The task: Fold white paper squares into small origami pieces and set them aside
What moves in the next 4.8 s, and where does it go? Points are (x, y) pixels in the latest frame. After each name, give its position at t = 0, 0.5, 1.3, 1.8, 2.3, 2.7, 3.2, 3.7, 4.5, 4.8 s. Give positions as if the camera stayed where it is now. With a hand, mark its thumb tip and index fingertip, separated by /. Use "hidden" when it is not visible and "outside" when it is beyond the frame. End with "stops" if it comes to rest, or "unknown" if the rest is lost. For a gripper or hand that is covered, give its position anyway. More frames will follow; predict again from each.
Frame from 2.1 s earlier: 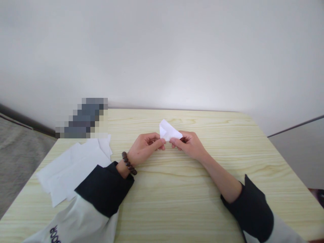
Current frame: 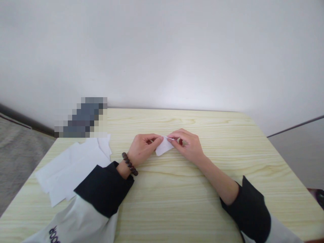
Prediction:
left hand: (165, 138)/(165, 144) (162, 135)/(163, 142) (163, 137)/(165, 139) (164, 138)/(164, 135) (163, 136)/(164, 136) (163, 136)/(163, 136) (165, 138)/(166, 139) (165, 138)/(166, 138) (165, 137)/(163, 139) (164, 137)/(162, 140)
right hand: (170, 140)/(167, 139) (172, 142)/(163, 140) (171, 144)/(164, 140) (171, 145)/(163, 141) (169, 145)/(163, 141) (168, 147)/(162, 141) (169, 141)/(172, 149) (167, 141)/(170, 147) (166, 142)/(171, 148) (169, 145)/(169, 149)

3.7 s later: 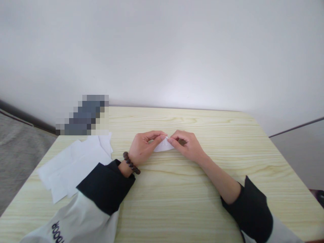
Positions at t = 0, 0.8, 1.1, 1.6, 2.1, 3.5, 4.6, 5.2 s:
small folded white origami paper: (165, 145) (163, 145) (162, 144) (163, 142) (167, 147) (169, 140) (166, 134) (166, 134)
left hand: (166, 136)/(167, 137) (166, 136)/(164, 138) (165, 136)/(163, 138) (164, 133)/(162, 137) (168, 138)/(166, 143) (165, 135)/(166, 140) (170, 141)/(167, 140) (167, 141)/(162, 153)

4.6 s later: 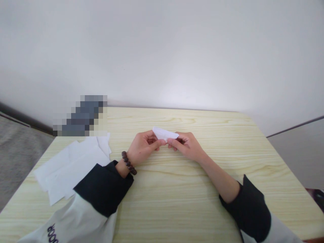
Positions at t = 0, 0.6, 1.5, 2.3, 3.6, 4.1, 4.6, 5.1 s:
left hand: (169, 141)/(166, 141) (165, 142)/(161, 154) (164, 136)/(163, 130) (159, 138)/(160, 133) (160, 138)/(161, 138) (161, 143)/(162, 141) (160, 140)/(160, 132) (160, 141)/(160, 137)
right hand: (168, 141)/(169, 147) (169, 140)/(170, 147) (170, 140)/(170, 148) (168, 136)/(165, 132) (169, 139)/(164, 138) (172, 139)/(168, 141) (168, 140)/(167, 138) (168, 141)/(167, 132)

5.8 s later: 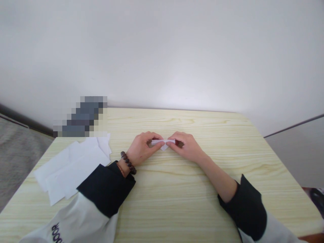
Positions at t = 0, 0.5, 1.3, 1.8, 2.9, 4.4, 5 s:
left hand: (163, 143)/(163, 142) (161, 141)/(157, 146) (161, 142)/(163, 144) (161, 144)/(167, 142) (164, 141)/(163, 146) (164, 141)/(167, 144) (164, 140)/(164, 142)
right hand: (168, 144)/(168, 144) (170, 142)/(169, 145) (170, 143)/(169, 146) (172, 141)/(172, 146) (176, 145)/(172, 151) (173, 144)/(171, 149) (171, 141)/(170, 145)

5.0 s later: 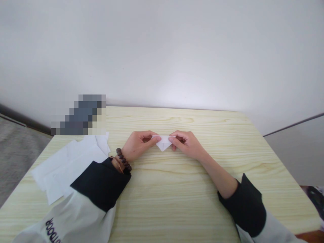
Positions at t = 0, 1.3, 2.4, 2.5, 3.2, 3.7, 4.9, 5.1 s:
small folded white origami paper: (164, 142) (163, 135) stops
left hand: (162, 139)/(162, 141) (156, 136)/(160, 134) (155, 137)/(159, 135) (154, 137)/(159, 135) (154, 137)/(157, 134) (153, 137)/(160, 135) (161, 139)/(161, 140) (160, 138)/(161, 139)
right hand: (169, 139)/(168, 143) (169, 135)/(169, 138) (169, 137)/(165, 135) (170, 137)/(165, 135) (174, 139)/(164, 143) (179, 139)/(172, 143) (168, 143)/(165, 138) (168, 142)/(165, 139)

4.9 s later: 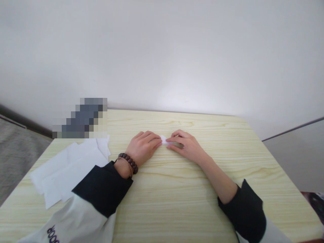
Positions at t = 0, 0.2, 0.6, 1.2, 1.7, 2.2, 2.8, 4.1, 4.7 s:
left hand: (161, 143)/(162, 144) (161, 142)/(162, 142) (162, 142)/(163, 143) (163, 143)/(163, 141) (163, 143)/(164, 144) (157, 138)/(160, 138) (160, 141)/(162, 142) (158, 134)/(158, 135) (161, 140)/(162, 135)
right hand: (168, 146)/(166, 142) (169, 146)/(166, 143) (170, 142)/(167, 142) (171, 142)/(167, 141) (168, 145)/(165, 144) (173, 139)/(171, 141) (171, 141)/(167, 141) stops

